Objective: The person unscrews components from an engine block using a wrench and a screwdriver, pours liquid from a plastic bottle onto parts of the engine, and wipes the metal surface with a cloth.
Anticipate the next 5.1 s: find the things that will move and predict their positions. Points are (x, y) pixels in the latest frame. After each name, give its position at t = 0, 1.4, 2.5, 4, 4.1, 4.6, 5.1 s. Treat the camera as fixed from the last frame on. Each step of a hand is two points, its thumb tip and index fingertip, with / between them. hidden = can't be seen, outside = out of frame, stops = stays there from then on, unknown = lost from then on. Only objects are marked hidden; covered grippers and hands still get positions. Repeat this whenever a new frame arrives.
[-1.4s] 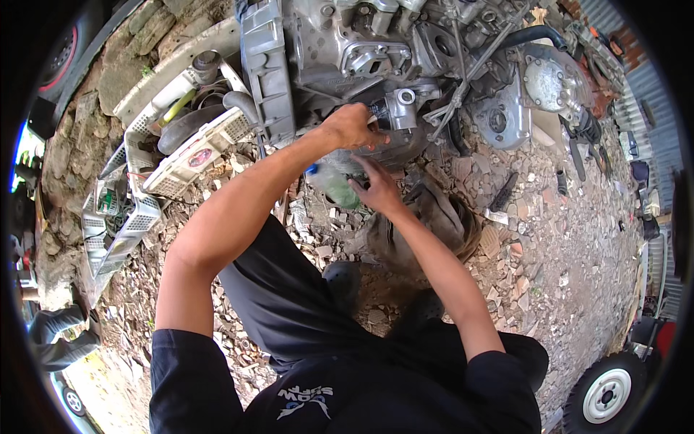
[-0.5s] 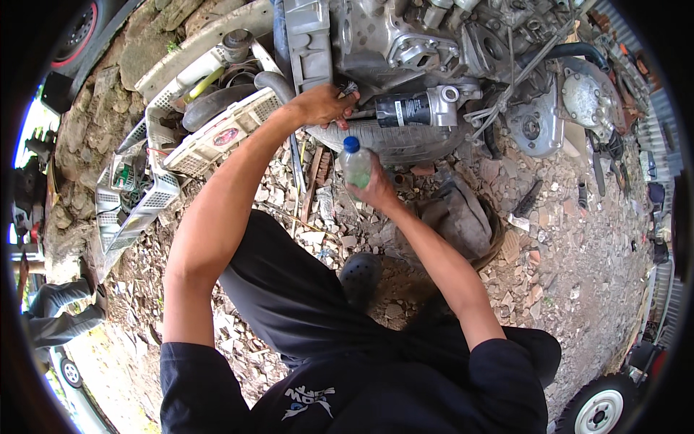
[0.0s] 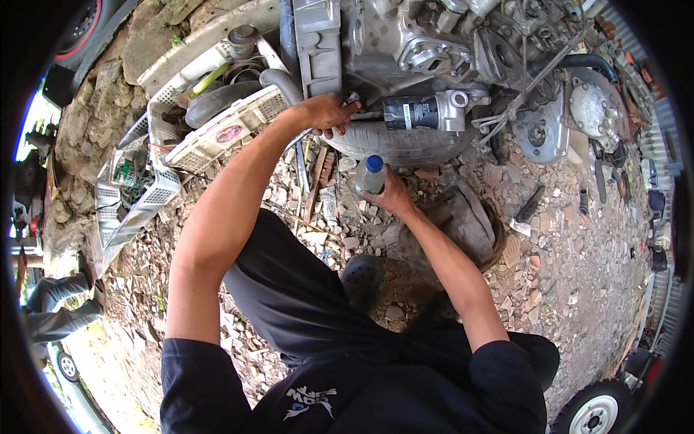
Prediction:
clear plastic bottle with blue cap: (372, 177) (349, 167) stops
slim metal hand tool: (347, 103) (347, 136) (469, 55) (469, 43) (476, 38) (467, 60) (479, 54)
left hand: (363, 106)/(344, 121) (383, 105)/(367, 131) (426, 29)/(417, 67) (407, 61)/(393, 47) (408, 63)/(396, 46) (424, 64)/(418, 41) (422, 57)/(412, 35)
right hand: (362, 192)/(377, 162) (361, 144)/(374, 139) (454, 27)/(455, 14) (450, 22)/(449, 26) (451, 20)/(450, 23) (448, 30)/(447, 28) (445, 30)/(443, 28)

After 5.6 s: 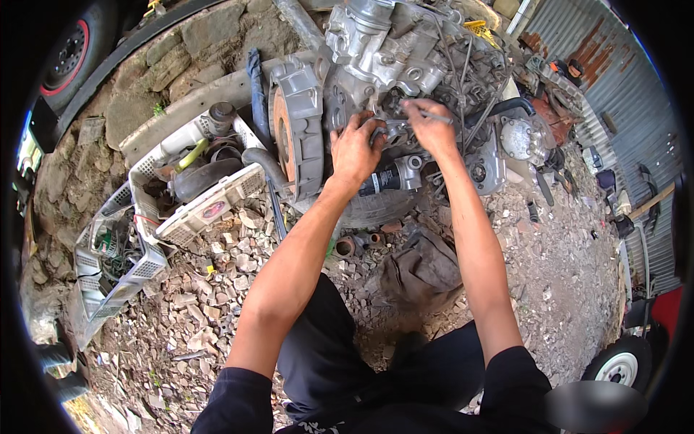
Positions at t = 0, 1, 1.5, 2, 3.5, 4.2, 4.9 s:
slim metal hand tool: (430, 115) (421, 122) (418, 119) (403, 134) (407, 129) (422, 108) (428, 118)
left hand: (383, 140)/(381, 126) (379, 135)/(373, 126) (377, 134)/(373, 126) (377, 135)/(373, 123) (379, 133)/(370, 126) stops

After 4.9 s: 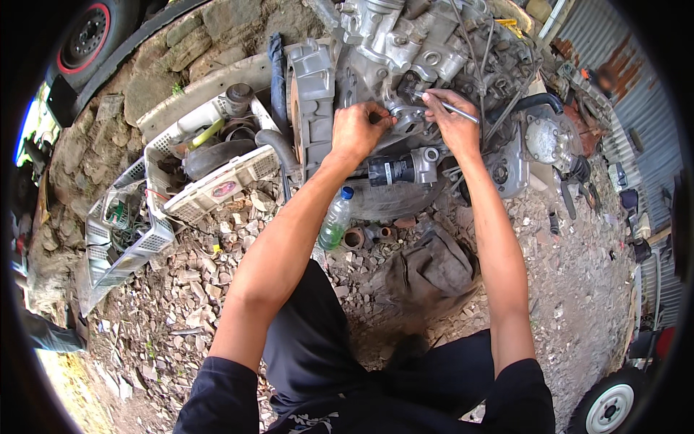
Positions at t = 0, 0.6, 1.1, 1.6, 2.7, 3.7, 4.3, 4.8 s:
slim metal hand tool: (450, 107) (435, 115) (432, 114) (442, 101) (431, 123) (433, 110) (452, 94) (444, 99)
right hand: (426, 95)/(428, 92) (419, 111)/(419, 95) (423, 99)/(419, 89) (422, 102)/(419, 95) (420, 106)/(413, 101) (418, 95)/(414, 94) stops

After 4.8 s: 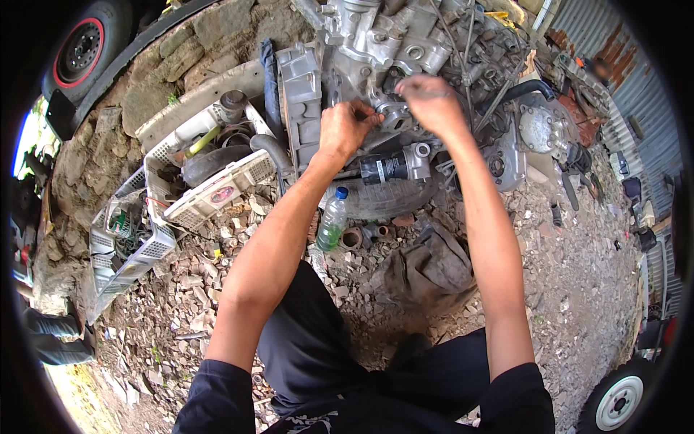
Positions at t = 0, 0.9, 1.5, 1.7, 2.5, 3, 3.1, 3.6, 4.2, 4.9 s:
slim metal hand tool: (427, 93) (416, 125) (400, 110) (394, 112) (394, 117) (401, 115) (396, 126) (411, 108) (418, 118) (424, 88)
right hand: (404, 90)/(400, 90) (402, 109)/(399, 100) (396, 106)/(396, 94) (388, 115)/(389, 101) (393, 102)/(393, 91) (392, 106)/(394, 97) (392, 106)/(393, 98) (399, 99)/(396, 96) (402, 98)/(399, 94) (400, 87)/(396, 91)

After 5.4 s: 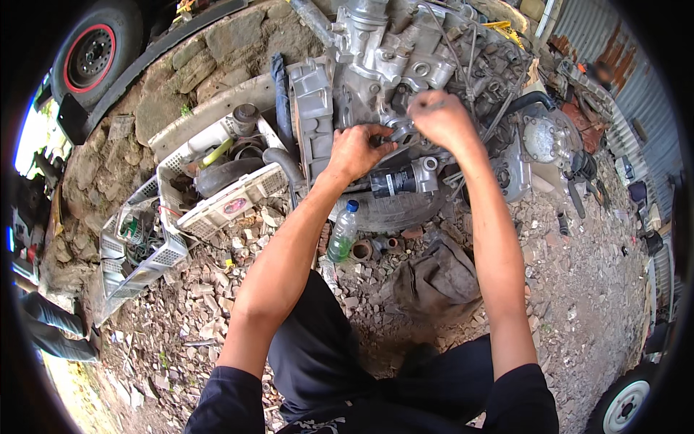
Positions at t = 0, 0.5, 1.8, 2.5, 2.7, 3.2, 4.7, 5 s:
slim metal hand tool: (432, 105) (431, 121) (422, 128) (448, 117) (431, 119) (425, 126) (437, 124) (435, 110)
left hand: (396, 147)/(388, 134) (395, 150)/(388, 135) (398, 151)/(381, 147) (402, 132)/(387, 123) (399, 130)/(390, 120) (398, 131)/(390, 123) stops
right hand: (413, 103)/(412, 105) (414, 108)/(413, 110) (403, 115)/(403, 117) (424, 109)/(420, 102) (417, 114)/(413, 104) (413, 118)/(409, 107) (420, 115)/(414, 109) (416, 111)/(410, 108)

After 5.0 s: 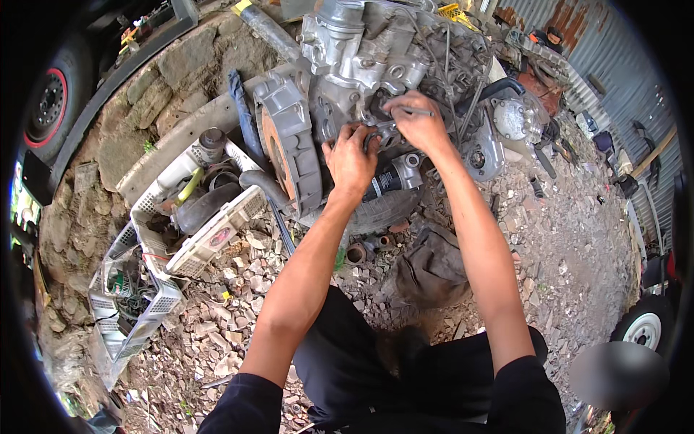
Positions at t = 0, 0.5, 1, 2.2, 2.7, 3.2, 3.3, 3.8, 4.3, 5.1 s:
slim metal hand tool: (412, 111) (407, 100) (399, 109) (400, 125) (404, 118) (408, 117) (413, 113) (409, 105) (414, 100) (435, 116)
left hand: (377, 140)/(371, 132) (377, 150)/(365, 136) (373, 159)/(354, 141) (380, 154)/(364, 142) (377, 160)/(372, 141) (376, 162)/(368, 148) (377, 163)/(369, 148) (390, 160)/(381, 151) (380, 156)/(373, 149) (380, 150)/(373, 144)
right hand: (393, 114)/(387, 111) (390, 104)/(383, 102) (384, 107)/(376, 106) (385, 118)/(378, 113) (387, 115)/(379, 110) (391, 109)/(381, 107) (389, 116)/(380, 114) (397, 109)/(391, 108) (397, 109)/(391, 111) (420, 116)/(414, 113)

